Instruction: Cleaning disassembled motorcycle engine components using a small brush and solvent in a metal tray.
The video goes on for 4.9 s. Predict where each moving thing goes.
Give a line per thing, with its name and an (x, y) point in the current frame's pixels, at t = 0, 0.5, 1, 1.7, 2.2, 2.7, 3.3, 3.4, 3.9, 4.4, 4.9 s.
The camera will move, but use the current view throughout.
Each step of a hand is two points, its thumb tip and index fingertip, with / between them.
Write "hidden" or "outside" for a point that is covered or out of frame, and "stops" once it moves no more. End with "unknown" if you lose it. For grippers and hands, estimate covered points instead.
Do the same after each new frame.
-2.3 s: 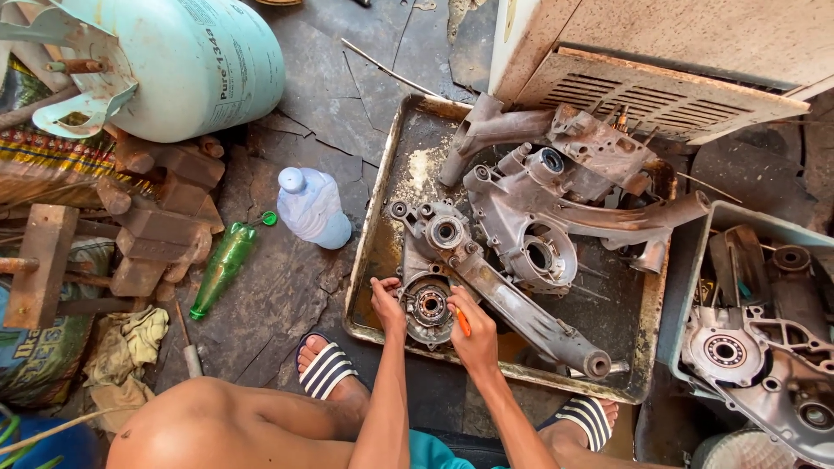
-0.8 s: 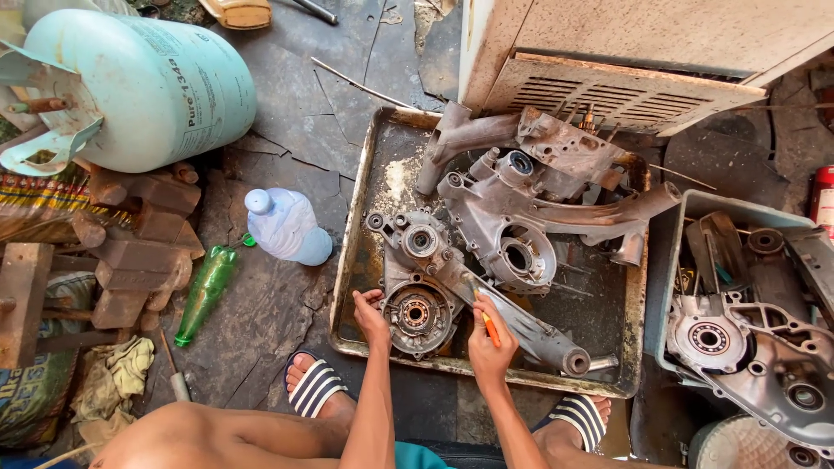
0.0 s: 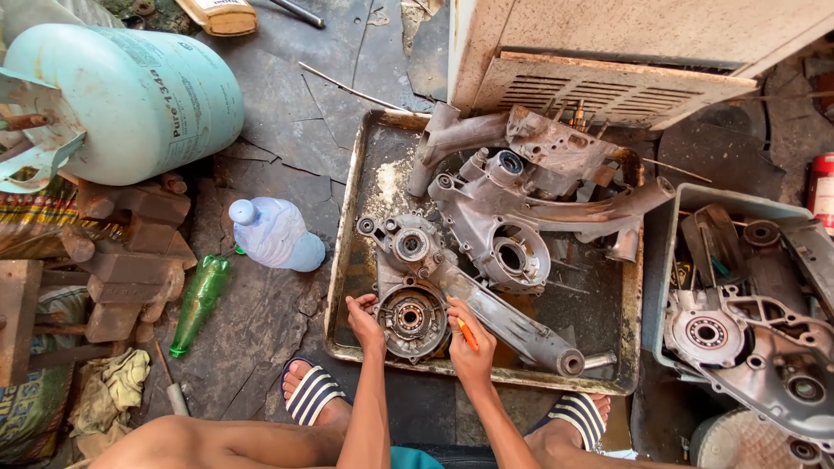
small orange-handled brush: (463, 327) (465, 321) (476, 323) (463, 324) (461, 322) (446, 338) (455, 337) (458, 338) (477, 346) stops
right hand: (450, 319)/(447, 311) (454, 306)/(449, 301) (467, 316)/(466, 307) (452, 318)/(450, 305) (445, 310)/(442, 310) (436, 333)/(431, 323) (448, 334)/(443, 323) (448, 335)/(444, 325) (466, 339)/(462, 332) (476, 348)/(472, 340) (474, 346)/(468, 340)

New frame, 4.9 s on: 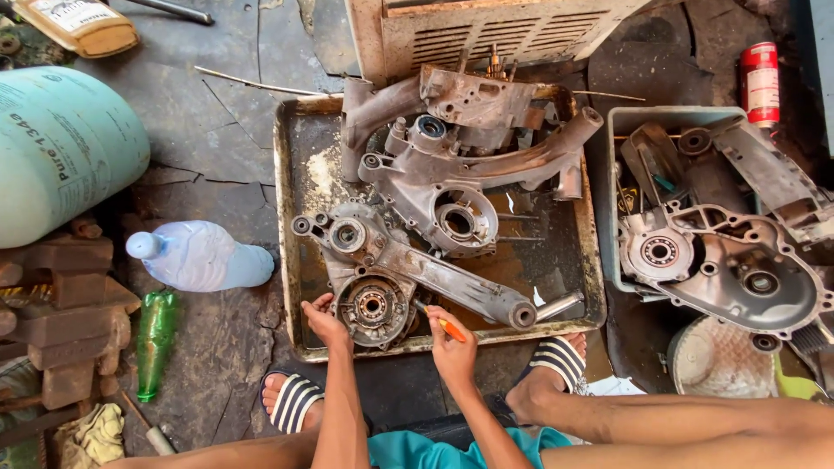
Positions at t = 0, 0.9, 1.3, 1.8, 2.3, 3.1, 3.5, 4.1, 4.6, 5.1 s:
small orange-handled brush: (440, 323) (431, 340) (417, 359) (409, 371) (423, 349) (424, 315) (435, 297) (405, 297) (384, 309) (368, 308)
right hand: (434, 320)/(428, 316) (420, 339)/(417, 332) (409, 359)/(405, 347) (402, 372)/(396, 362) (408, 348)/(408, 335) (413, 307)/(404, 304) (425, 292)/(430, 271) (394, 291)/(394, 269) (377, 311)/(373, 288) (358, 306)/(356, 282)

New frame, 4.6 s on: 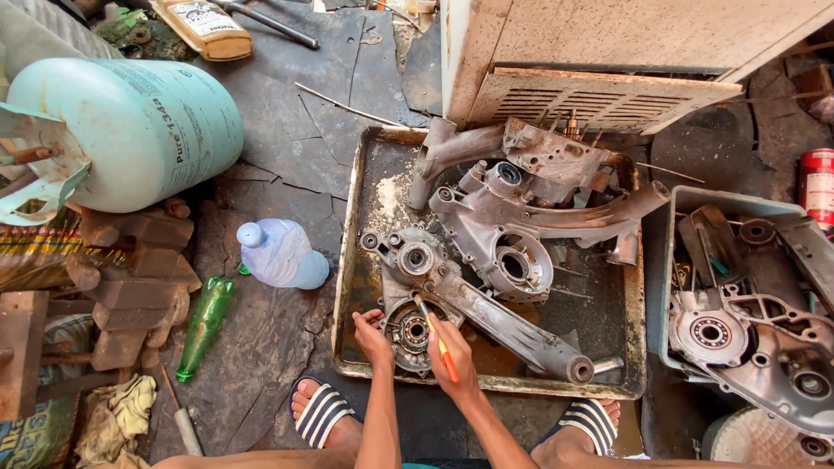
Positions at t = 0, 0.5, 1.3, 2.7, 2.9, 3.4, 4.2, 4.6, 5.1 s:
small orange-handled brush: (437, 336) (420, 332) (389, 309) (412, 325) (406, 327) (407, 322) (387, 311) stops
left hand: (354, 316)/(379, 311) (355, 317)/(381, 313) (353, 321)/(376, 317) (381, 309)/(383, 306) (385, 308)/(383, 301) (384, 309)/(384, 303) (375, 314)/(379, 305) stops
right hand: (430, 337)/(428, 314) (412, 328)/(412, 305) (383, 310)/(382, 289) (397, 319)/(396, 304) (394, 321)/(393, 308) (396, 316)/(394, 304) (384, 306)/(386, 291) stops

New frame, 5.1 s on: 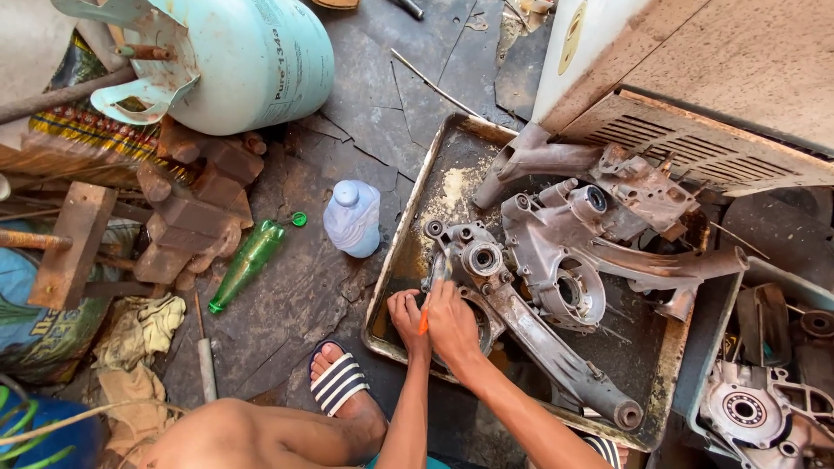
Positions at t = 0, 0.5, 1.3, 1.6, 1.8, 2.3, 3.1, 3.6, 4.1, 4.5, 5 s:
small orange-handled brush: (429, 302) (446, 306) (449, 313) (436, 303) (434, 282) (407, 256) (413, 273) (420, 286) (488, 334) (474, 334) (445, 316)
left hand: (410, 298)/(418, 296) (408, 298)/(417, 297) (395, 302)/(407, 297) stops
right hand: (433, 296)/(443, 282) (445, 302)/(452, 281) (442, 306)/(446, 289) (428, 295)/(430, 287) (418, 285)/(435, 300) (400, 266)/(416, 271) (406, 281)/(422, 289) (412, 289)/(428, 303) (481, 320)/(476, 306) (465, 324)/(462, 310) (436, 303)/(438, 288)

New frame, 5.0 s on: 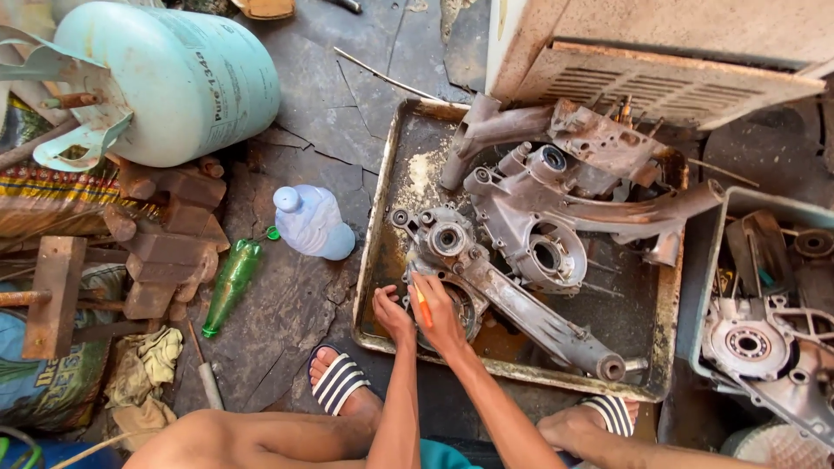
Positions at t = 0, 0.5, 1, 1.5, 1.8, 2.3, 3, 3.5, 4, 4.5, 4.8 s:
small orange-handled brush: (420, 298) (425, 303) (437, 309) (451, 309) (468, 321) (477, 320) (485, 335) (494, 353) (493, 352) (504, 355) (506, 348)
right hand: (409, 288)/(410, 272) (418, 293)/(420, 274) (428, 297)/(432, 278) (442, 303)/(446, 282) (458, 310)/(462, 291) (468, 304)/(465, 290) (482, 321)/(483, 306) (491, 342)/(490, 325) (491, 347)/(490, 329) (508, 346)/(494, 333) (508, 338)/(498, 329)

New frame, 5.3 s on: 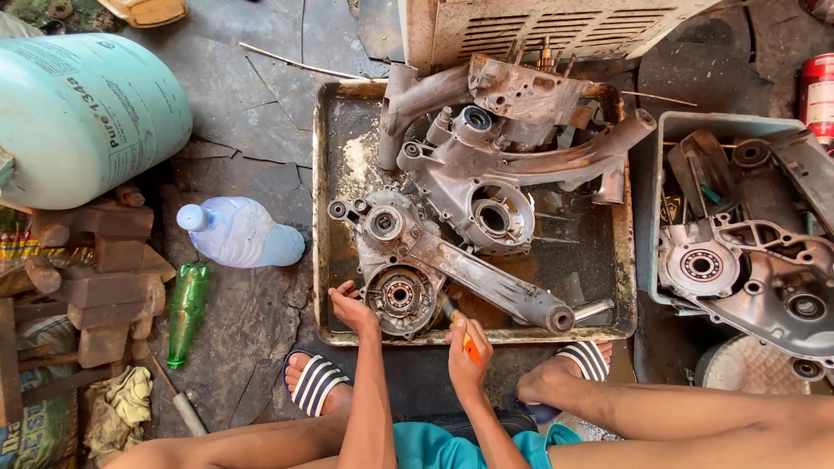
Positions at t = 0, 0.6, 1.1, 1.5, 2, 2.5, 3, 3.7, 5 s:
small orange-handled brush: (463, 335) (440, 361) (443, 362) (456, 351) (459, 347) (453, 349) (471, 323) (468, 321) (414, 293)
right hand: (458, 327)/(452, 314) (432, 353)/(429, 336) (434, 349)/(427, 346) (450, 340)/(442, 328) (453, 334)/(439, 333) (444, 339)/(438, 328) (471, 314)/(458, 308) (468, 309)/(460, 302) (405, 276)/(400, 273)

